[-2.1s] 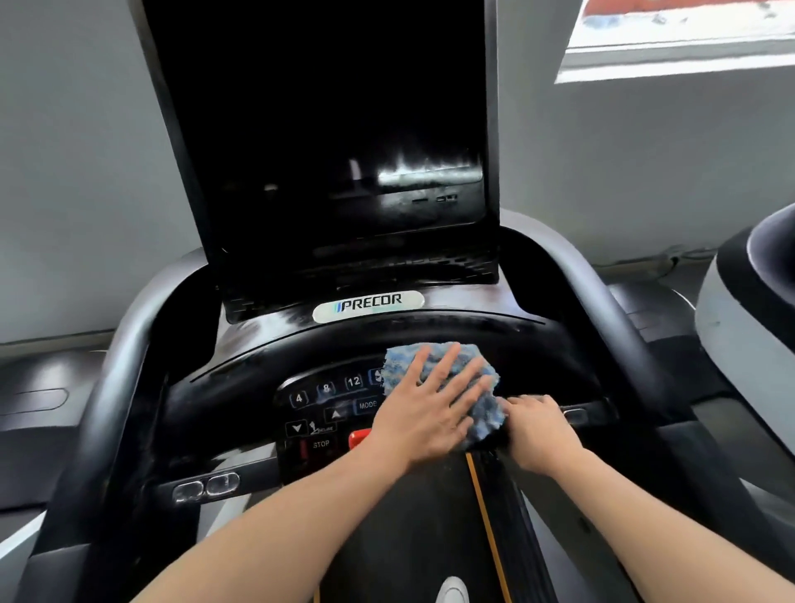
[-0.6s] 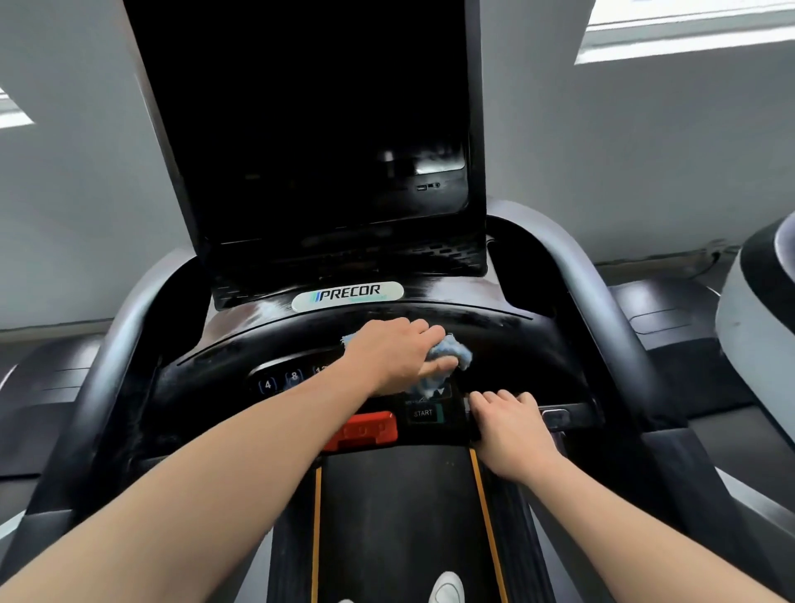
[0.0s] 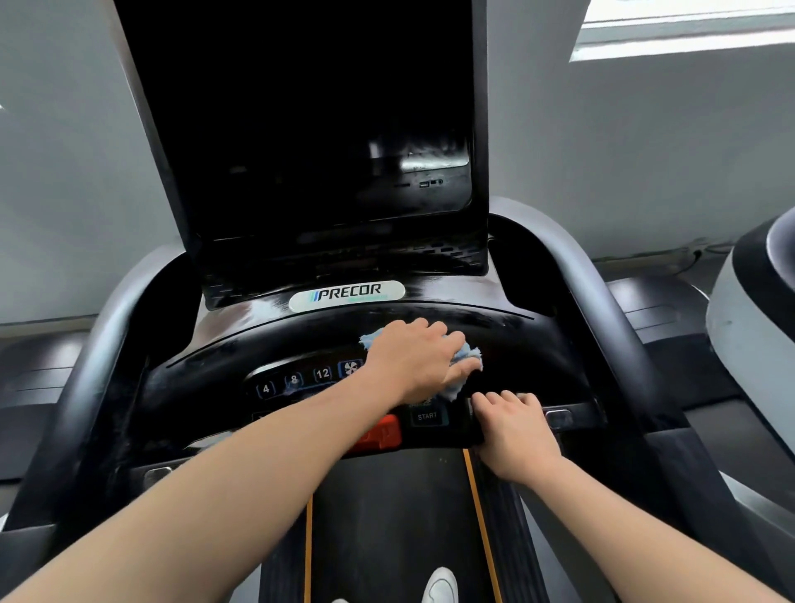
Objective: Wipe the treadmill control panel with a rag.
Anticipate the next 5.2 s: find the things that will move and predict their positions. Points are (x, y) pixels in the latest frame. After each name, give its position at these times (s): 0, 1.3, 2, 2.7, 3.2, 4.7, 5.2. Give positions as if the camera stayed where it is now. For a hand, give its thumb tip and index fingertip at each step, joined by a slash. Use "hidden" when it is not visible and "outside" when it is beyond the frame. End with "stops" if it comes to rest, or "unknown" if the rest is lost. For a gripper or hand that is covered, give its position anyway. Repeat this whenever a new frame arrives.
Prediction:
blue rag: (445, 361) (339, 397) (291, 427) (277, 425) (264, 372) (392, 364) (277, 430)
left hand: (477, 362)/(449, 342) (356, 445)/(352, 389) (305, 467)/(271, 418) (292, 433)/(236, 397) (274, 381)/(264, 365) (229, 478)/(223, 445) (240, 472)/(217, 454)
right hand: (480, 443)/(485, 427) (493, 454)/(483, 420) (495, 452)/(484, 419) (506, 464)/(490, 426) (470, 391)/(459, 366) (347, 365)/(382, 324) (256, 479)/(268, 422)

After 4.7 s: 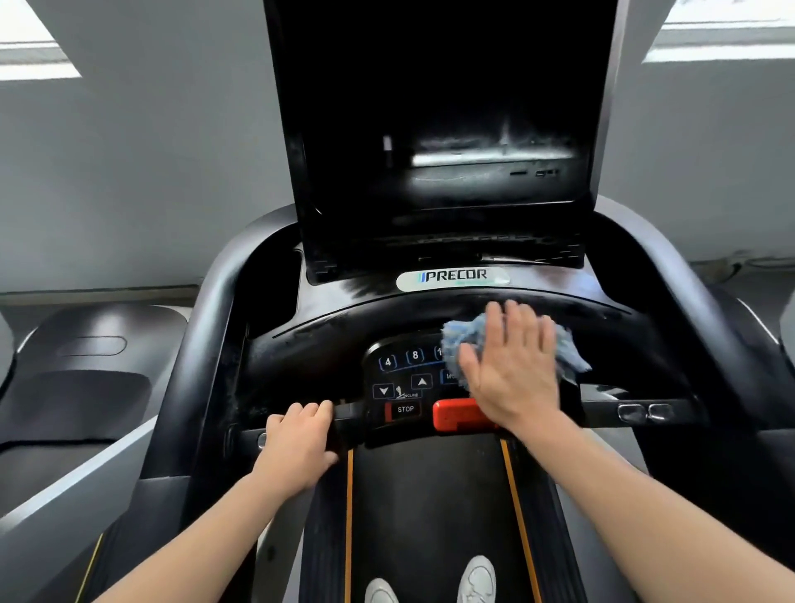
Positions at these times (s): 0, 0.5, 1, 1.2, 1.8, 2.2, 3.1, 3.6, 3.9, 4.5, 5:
blue rag: (512, 348) (392, 404) (391, 388) (390, 397) (538, 328) (473, 350) (385, 367) (383, 370) (392, 377) (457, 355) (521, 383)
left hand: (337, 447)/(329, 416) (350, 442)/(329, 423) (340, 443)/(327, 416) (344, 445)/(326, 423) (340, 439)/(328, 420) (341, 440)/(328, 419) (338, 456)/(324, 426) (345, 451)/(326, 429) (343, 444)/(325, 422) (331, 461)/(325, 421) (442, 419)/(452, 363)
right hand: (468, 346)/(498, 309) (372, 449)/(385, 395) (355, 423)/(378, 367) (367, 431)/(377, 381) (574, 315)/(559, 306) (452, 366)/(461, 346) (383, 406)/(376, 381) (374, 389)/(381, 381) (393, 355)/(404, 351) (461, 338)/(471, 336) (523, 356)/(534, 362)

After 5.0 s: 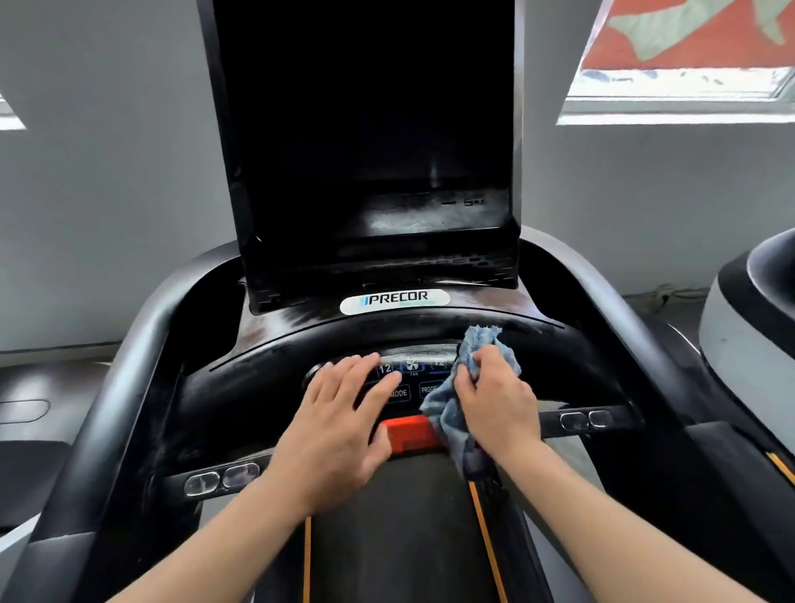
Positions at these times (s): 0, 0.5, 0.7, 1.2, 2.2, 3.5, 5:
blue rag: (466, 392) (460, 378) (502, 389) (513, 393) (514, 369) (477, 373) (334, 438)
left hand: (384, 430)/(392, 372) (439, 374)/(454, 343) (487, 412)/(513, 379) (502, 391)/(522, 373) (507, 367)/(503, 340) (473, 356)/(452, 345) (315, 434)/(316, 438)
right hand: (465, 365)/(477, 370) (551, 433)/(550, 392) (552, 464)/(549, 425) (551, 455)/(540, 424) (547, 453)/(538, 422) (549, 448)/(538, 415) (549, 448)/(537, 415)

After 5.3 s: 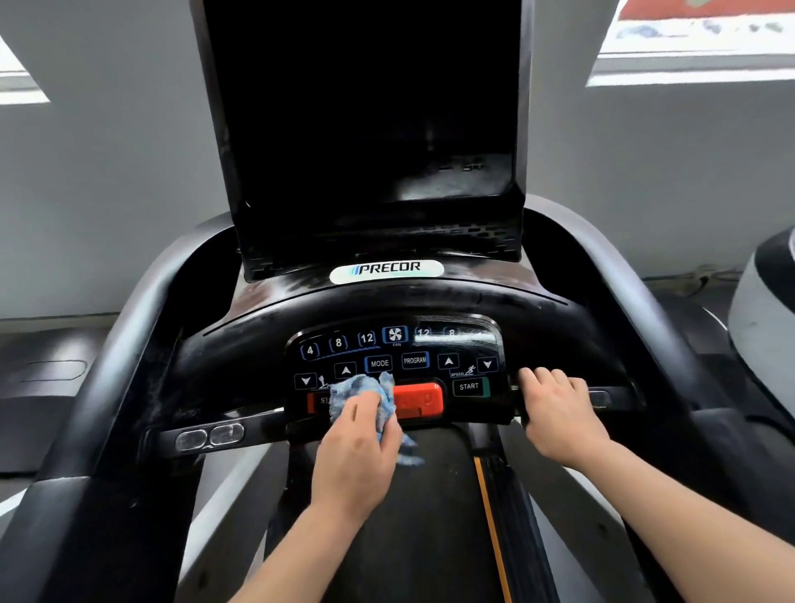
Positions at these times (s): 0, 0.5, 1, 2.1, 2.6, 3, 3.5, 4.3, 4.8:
blue rag: (370, 404) (495, 373) (491, 363) (508, 384) (487, 342) (481, 361) (586, 343) (617, 351) (592, 362)
left hand: (390, 416)/(378, 419) (523, 420)/(519, 400) (495, 324)/(497, 312) (481, 420)/(499, 395) (483, 403)/(499, 381) (471, 337)/(478, 315) (576, 328)/(580, 334) (578, 301)/(576, 264) (602, 343)/(597, 346)
right hand: (538, 420)/(523, 389) (533, 436)/(529, 391) (536, 426)/(528, 397) (524, 430)/(521, 383) (494, 355)/(497, 322) (479, 322)/(485, 327) (605, 348)/(580, 313) (679, 338)/(674, 307) (575, 399)/(577, 384)

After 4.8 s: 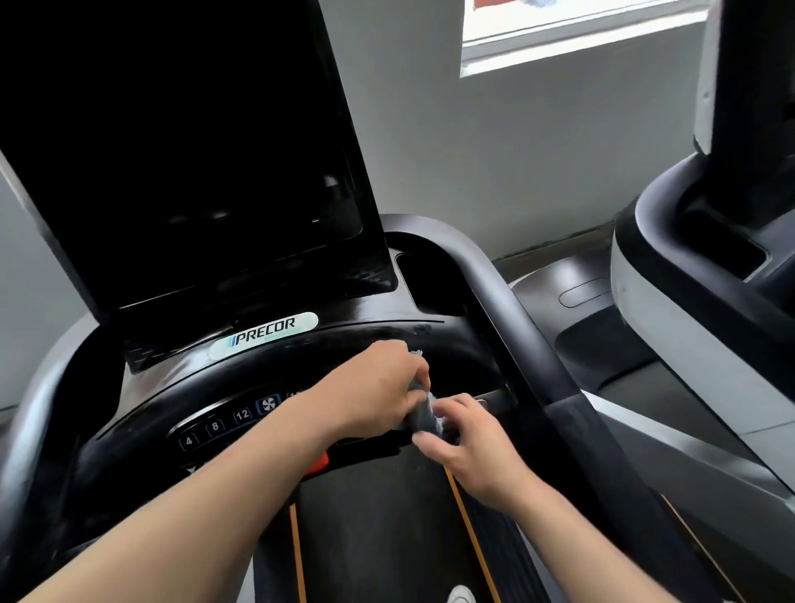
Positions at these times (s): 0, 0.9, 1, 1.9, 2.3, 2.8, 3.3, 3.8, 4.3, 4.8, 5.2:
blue rag: (422, 404) (412, 471) (401, 443) (359, 406) (321, 377) (344, 380) (357, 409) (366, 398) (383, 422) (358, 444) (347, 388)
left hand: (423, 388)/(425, 388) (367, 434)/(346, 434) (382, 428)/(368, 428) (307, 396)/(312, 382) (261, 374)/(275, 372) (274, 399)/(279, 361) stops
right hand: (413, 441)/(415, 425) (447, 416)/(450, 423) (421, 398)/(427, 420) (368, 385)/(363, 377) (311, 393)/(318, 385) (348, 424)/(326, 392) (369, 448)/(342, 416) (372, 407)/(371, 369) (398, 460)/(379, 440) (364, 473)/(348, 451) (366, 405)/(349, 389)

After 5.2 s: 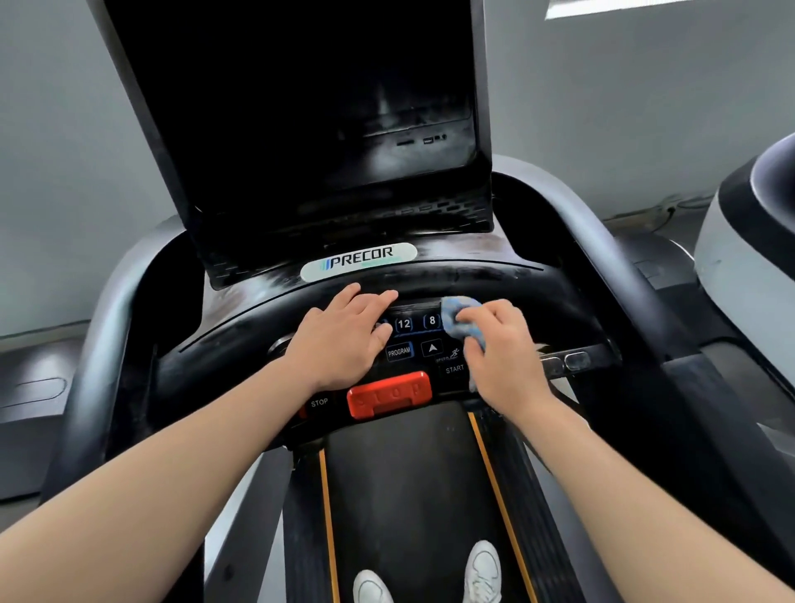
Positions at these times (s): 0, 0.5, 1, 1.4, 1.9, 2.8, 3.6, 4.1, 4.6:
blue rag: (461, 321) (433, 397) (297, 429) (265, 434) (261, 365) (290, 344) (371, 303) (495, 372) (491, 391)
left hand: (387, 321)/(391, 286) (302, 332)/(331, 312) (239, 374)/(284, 332) (235, 374)/(281, 330) (239, 382)/(262, 332) (236, 377)/(255, 337) (235, 365)/(256, 332) (245, 363)/(273, 344) (291, 327)/(306, 326)
right hand: (480, 340)/(464, 321) (442, 380)/(432, 355) (304, 460)/(292, 460) (291, 469)/(273, 449) (281, 387)/(269, 370) (308, 379)/(292, 346) (390, 327)/(375, 309) (502, 343)/(487, 338) (507, 378)/(491, 368)

